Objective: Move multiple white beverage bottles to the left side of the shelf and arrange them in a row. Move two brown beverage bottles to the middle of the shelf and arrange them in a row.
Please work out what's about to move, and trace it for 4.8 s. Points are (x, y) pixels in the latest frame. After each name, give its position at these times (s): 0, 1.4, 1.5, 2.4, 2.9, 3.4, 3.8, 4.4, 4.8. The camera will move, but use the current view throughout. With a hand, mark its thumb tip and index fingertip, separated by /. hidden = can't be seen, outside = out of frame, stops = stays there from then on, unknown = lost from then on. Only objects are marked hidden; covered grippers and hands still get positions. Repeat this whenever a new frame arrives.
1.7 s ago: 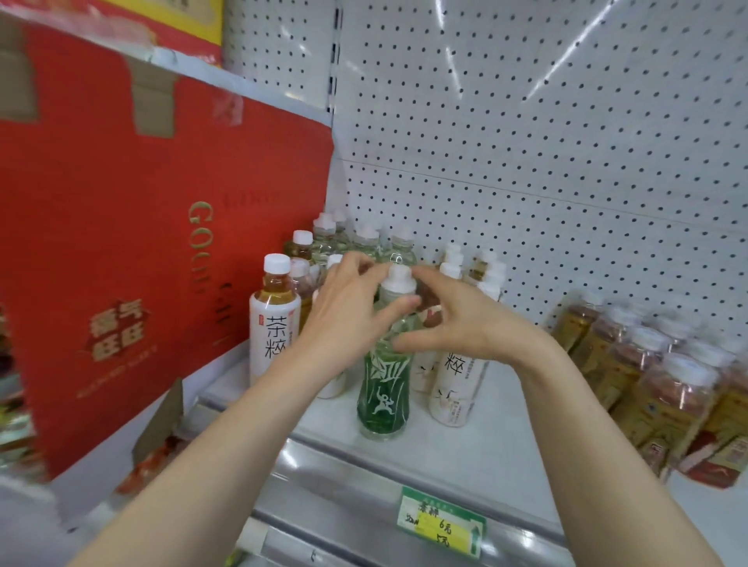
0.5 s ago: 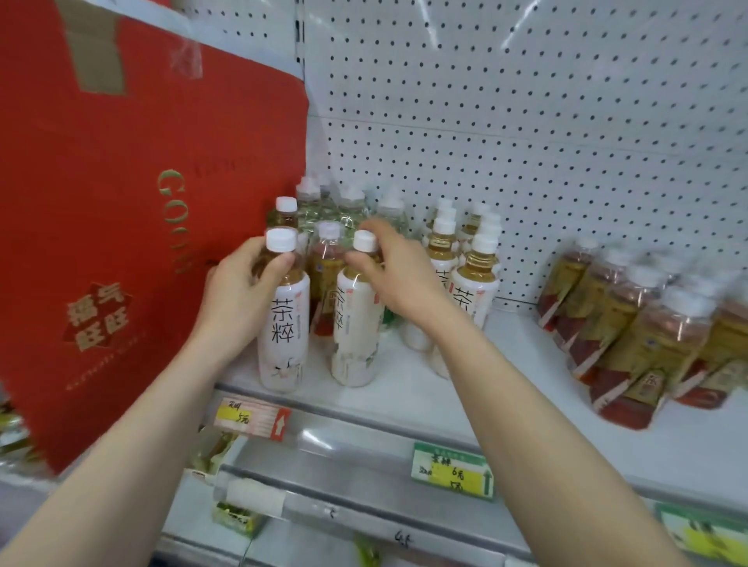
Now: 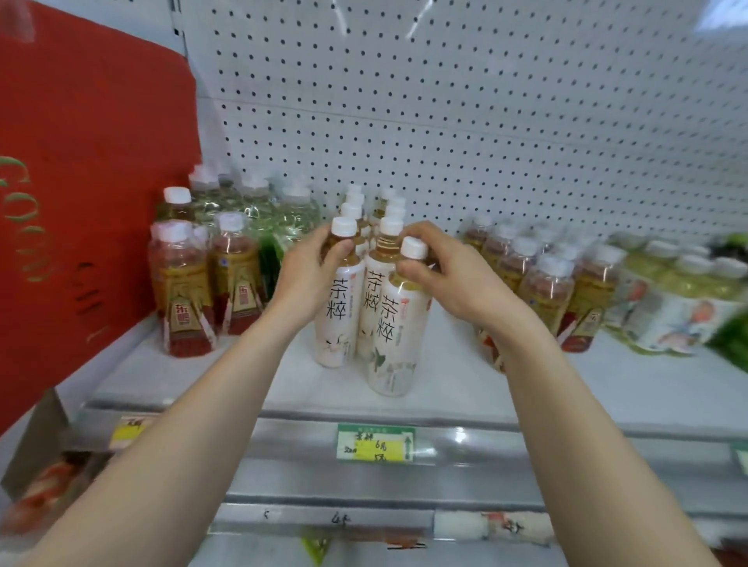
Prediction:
white-label tea bottle: (338, 298) (349, 294) (350, 279) stops
brown drink bottle with gold and red label: (182, 292) (182, 292) (182, 292) (162, 306) (360, 405) (730, 403) (736, 388) (666, 357) (602, 330)
brown drink bottle with gold and red label: (237, 276) (237, 276) (237, 276) (247, 295) (403, 373) (681, 355) (640, 332) (643, 341) (643, 341)
left hand: (349, 241)/(349, 229) (354, 252)/(348, 226) (328, 251)/(319, 219) (190, 264)/(168, 232) (348, 289)/(332, 286) (625, 312)/(608, 308) (680, 318)/(637, 288) (637, 300)/(606, 249) (562, 317)/(550, 254)
right hand: (399, 265)/(397, 243) (399, 259)/(389, 243) (392, 249)/(385, 226) (232, 251)/(256, 232) (417, 277)/(418, 270) (700, 283)/(683, 274) (648, 282)/(640, 270) (645, 295)/(623, 291) (596, 302)/(594, 270)

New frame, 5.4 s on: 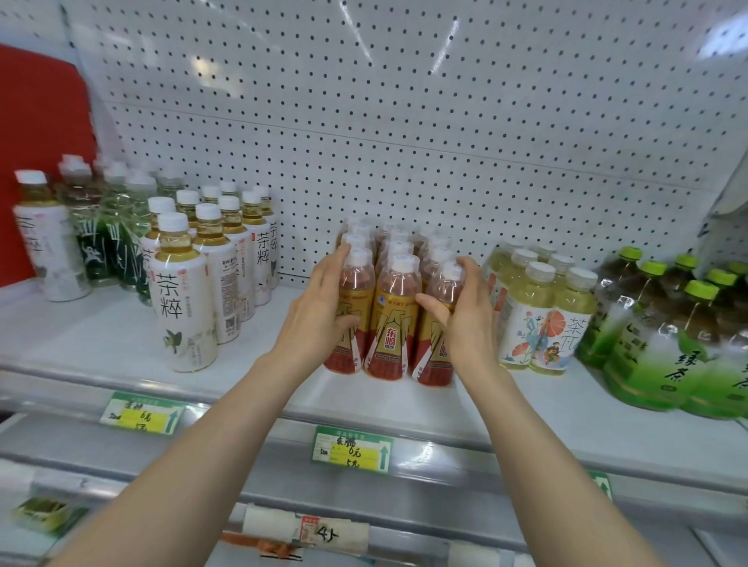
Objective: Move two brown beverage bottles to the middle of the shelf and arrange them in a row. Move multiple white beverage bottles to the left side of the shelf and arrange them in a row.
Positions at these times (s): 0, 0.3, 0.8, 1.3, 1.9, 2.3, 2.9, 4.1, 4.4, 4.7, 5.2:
white tea bottle with leaf print: (182, 296) (182, 296) (182, 296) (182, 295) (188, 295) (194, 296) (200, 304) stops
white tea bottle with leaf print: (49, 238) (49, 238) (49, 238) (53, 239) (132, 291) (142, 291) (148, 295) stops
green sports drink bottle: (138, 237) (138, 237) (138, 237) (138, 237) (138, 237) (138, 237) (138, 237) (35, 227) (36, 226) (30, 225) outside
green sports drink bottle: (171, 185) (171, 185) (171, 185) hidden hidden hidden hidden (76, 235) (74, 231) (81, 234) (86, 235)
left hand: (360, 318)/(344, 243) (346, 312)/(332, 238) (42, 239)/(29, 198) (53, 219)/(36, 200) (126, 267)/(127, 228) (129, 272)/(134, 233) (90, 247)/(102, 216) (42, 182)/(36, 166) (43, 185)/(47, 169) (42, 184)/(43, 169) (17, 169)/outside
right hand: (419, 293)/(460, 258) (422, 286)/(465, 250) (163, 214)/(180, 187) (139, 229)/(176, 221) (150, 231)/(185, 214) (156, 234)/(185, 218) (139, 180)/(176, 170) (73, 184)/(83, 175) (65, 182)/(72, 172) (75, 181)/(78, 170) (75, 166)/(83, 132)

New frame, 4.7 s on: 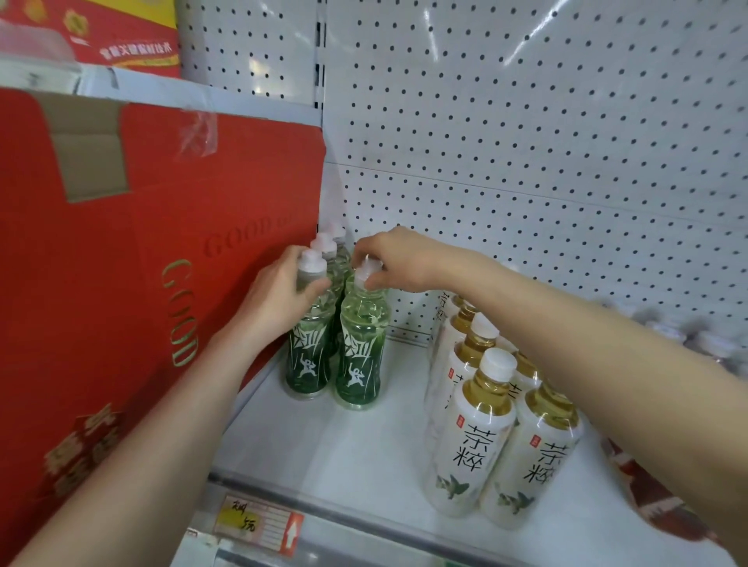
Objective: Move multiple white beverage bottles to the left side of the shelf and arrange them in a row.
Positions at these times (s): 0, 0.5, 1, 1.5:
white tea bottle with leaf print: (532, 454) (532, 454) (527, 440) (528, 438)
green sports drink bottle: (309, 327) (310, 347) stops
left hand: (322, 281)/(314, 259) (322, 276)/(306, 229) (513, 404)/(492, 347) (509, 405)/(494, 349)
right hand: (364, 281)/(355, 262) (383, 272)/(378, 225) (553, 394)/(566, 357) (553, 407)/(566, 356)

